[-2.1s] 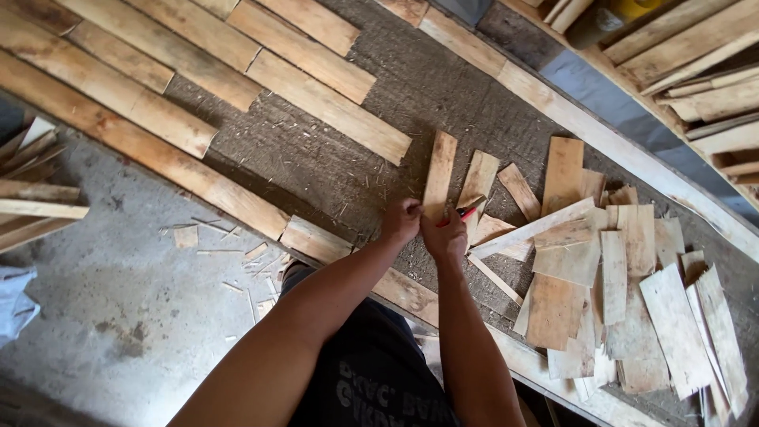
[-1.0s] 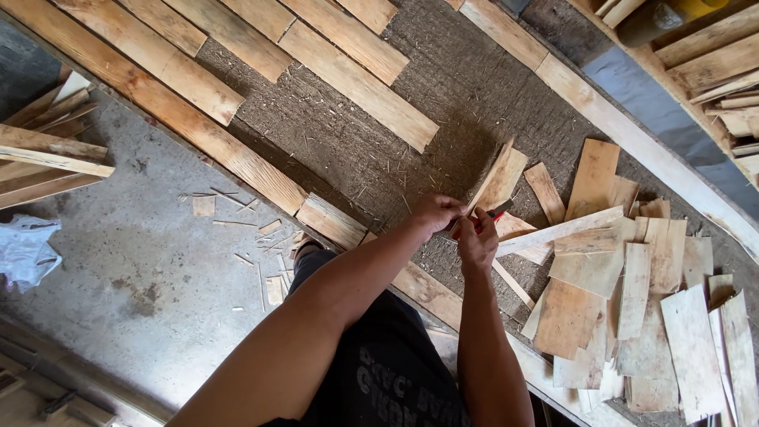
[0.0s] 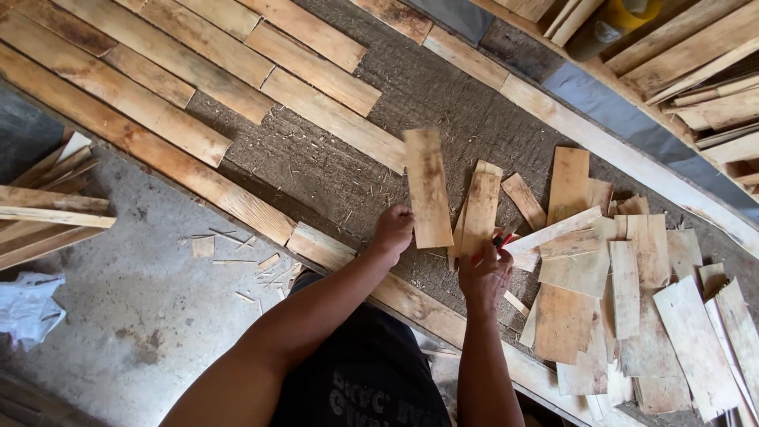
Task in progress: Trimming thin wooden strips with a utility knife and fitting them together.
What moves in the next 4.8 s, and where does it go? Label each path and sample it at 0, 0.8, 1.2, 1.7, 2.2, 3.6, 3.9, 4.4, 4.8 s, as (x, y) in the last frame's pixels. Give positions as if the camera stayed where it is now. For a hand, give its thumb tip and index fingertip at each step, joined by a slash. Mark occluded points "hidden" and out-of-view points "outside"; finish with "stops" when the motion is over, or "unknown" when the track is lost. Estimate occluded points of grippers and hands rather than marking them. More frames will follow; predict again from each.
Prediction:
red utility knife: (496, 246) (509, 231) stops
short wooden strip with dark speckles: (428, 189) (340, 81) outside outside outside outside outside outside outside
left hand: (414, 219)/(416, 219) (364, 129)/(360, 127) (265, 10)/outside outside outside outside outside outside outside
right hand: (464, 257)/(487, 242) (362, 122)/(375, 87) (354, 38)/outside (354, 13)/outside (353, 7)/outside (386, 0)/outside (378, 11)/(383, 12) (379, 16)/(383, 17) (385, 17)/(386, 16)

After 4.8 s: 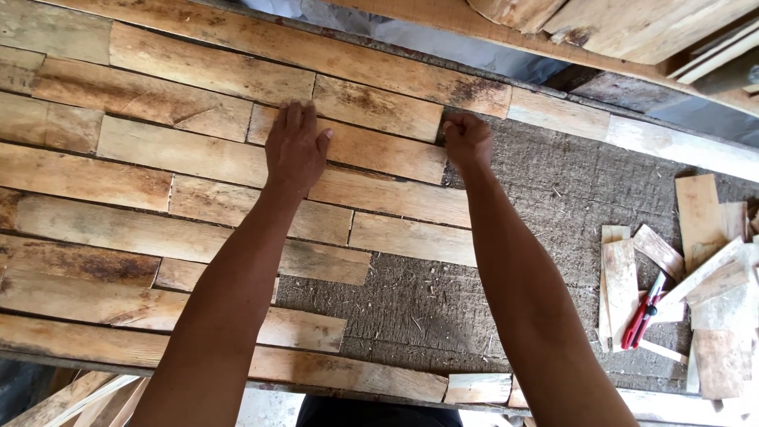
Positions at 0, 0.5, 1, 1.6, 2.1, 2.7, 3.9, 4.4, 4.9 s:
short wooden strip with dark speckles: (378, 109) (384, 139) stops
long brown-stained wooden strip: (621, 291) (621, 291) (621, 291) (606, 307) (641, 295) (633, 291) (674, 289) stops
pale wooden strip: (614, 234) (614, 234) (614, 234) (614, 234) (614, 234) (614, 234) (614, 234) (607, 277) (601, 269)
left hand: (329, 130)/(308, 104) (320, 128)/(301, 107) (414, 307)/(397, 279) (449, 358)/(429, 325) (456, 358)/(429, 320) (462, 360)/(429, 320) (468, 363)/(440, 320) (461, 355)/(431, 313) (460, 364)/(437, 329)
right hand: (446, 124)/(445, 120) (523, 239)/(528, 230) (593, 338)/(624, 326) (599, 338)/(637, 318) (668, 314)/(662, 310) (656, 320)/(648, 316) (697, 352)/(726, 354) (588, 323)/(623, 306) (587, 317)/(624, 300)

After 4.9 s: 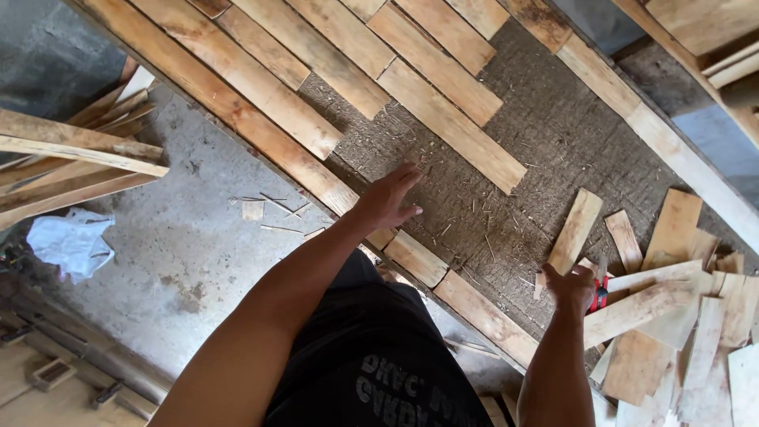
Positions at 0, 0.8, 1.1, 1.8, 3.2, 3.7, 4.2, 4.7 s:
pale wooden strip: (574, 231) (345, 98) (330, 90) (328, 90) (340, 97) (336, 98) (470, 121) (532, 215)
left hand: (420, 210)/(417, 172) (296, 105)/(279, 77) (297, 105)/(279, 76) (296, 98)/(284, 79) (302, 95)/(294, 76) (303, 98)/(288, 75) (306, 102)/(288, 73) (419, 166)/(421, 136)
right hand: (541, 266)/(581, 268) (374, 147)/(384, 107) (361, 134)/(368, 95) (361, 133)/(365, 92) (380, 130)/(387, 112) (365, 140)/(377, 109) (462, 167)/(464, 163) (537, 256)/(541, 252)

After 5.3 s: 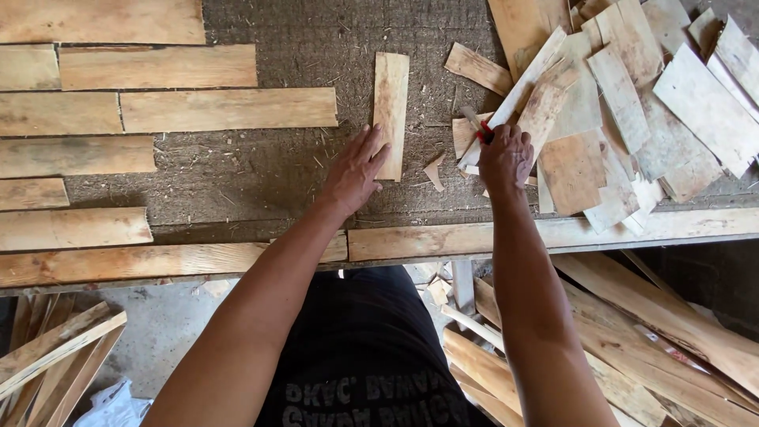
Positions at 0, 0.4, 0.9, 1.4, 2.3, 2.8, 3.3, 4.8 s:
red utility knife: (482, 129) (495, 107) (413, 107) (436, 95) (427, 132) (443, 116) (406, 102) (411, 117)
left hand: (378, 183)/(388, 143) (379, 184)/(393, 143) (374, 176)/(391, 138) (361, 142)/(366, 126) (375, 165)/(368, 154) (390, 185)/(387, 143) (389, 191)/(391, 137) (390, 183)/(387, 147)
right hand: (482, 139)/(496, 133) (482, 120)/(495, 112) (417, 119)/(423, 90) (430, 121)/(420, 99) (400, 156)/(408, 135) (436, 139)/(428, 116) (402, 130)/(420, 83) (417, 140)/(420, 95)

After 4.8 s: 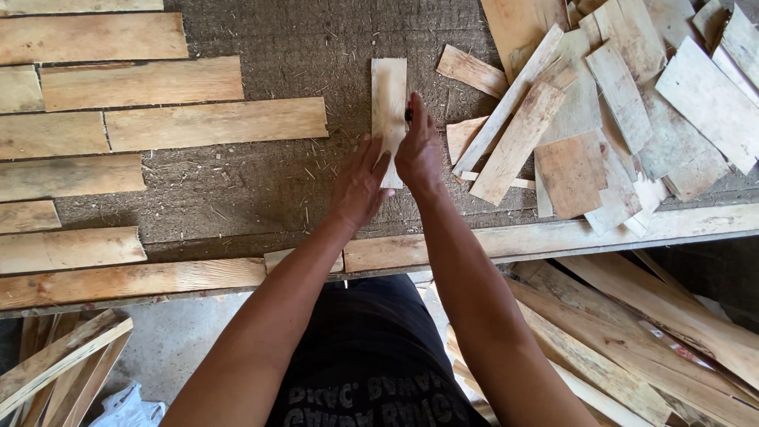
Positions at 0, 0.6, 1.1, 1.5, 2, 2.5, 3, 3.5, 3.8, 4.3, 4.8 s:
red utility knife: (410, 113) (405, 100) (407, 86) (404, 92) (406, 98) (407, 108) (406, 121) (407, 134) (407, 139) (407, 158) (409, 184)
left hand: (390, 184)/(385, 148) (373, 173)/(387, 151) (377, 177)/(386, 151) (381, 174)/(388, 149) (380, 174)/(388, 149) (379, 174)/(389, 148) (381, 175)/(391, 149) (387, 178)/(394, 146) (388, 176)/(396, 147) (390, 177)/(396, 147) (383, 178)/(396, 147)
right hand: (418, 137)/(418, 91) (410, 134)/(414, 80) (413, 134)/(413, 79) (417, 124)/(412, 77) (420, 129)/(413, 83) (415, 139)/(414, 95) (410, 148)/(412, 106) (415, 163)/(412, 122) (416, 161)/(412, 125) (417, 181)/(414, 141) (415, 204)/(415, 170)

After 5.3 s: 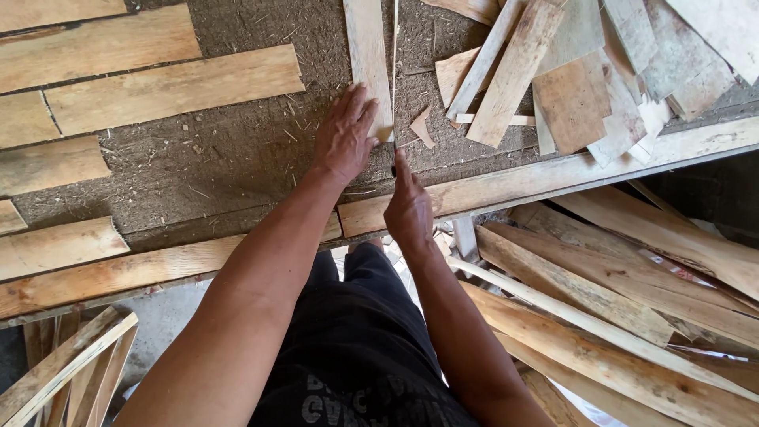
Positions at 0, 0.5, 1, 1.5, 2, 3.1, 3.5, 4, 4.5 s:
red utility knife: (395, 166) (420, 143) (396, 116) (450, 112) (406, 106) (380, 132) (381, 132) (386, 145) (389, 145)
pale wooden strip: (369, 63) (368, 63) (364, 61) (414, 136) (305, 137) stops
left hand: (372, 139)/(373, 100) (363, 127)/(372, 96) (360, 98)/(342, 84) (402, 116)/(374, 76) (335, 134)/(337, 100) (356, 129)/(361, 112) (345, 130)/(360, 104) (351, 130)/(360, 110) (363, 127)/(361, 110)
right hand: (404, 193)/(401, 152) (424, 181)/(417, 145) (367, 153)/(381, 118) (430, 135)/(428, 137) (409, 136)/(392, 115) (391, 149)/(384, 112) (394, 145)/(380, 113) (398, 158)/(383, 125) (399, 157)/(391, 128)

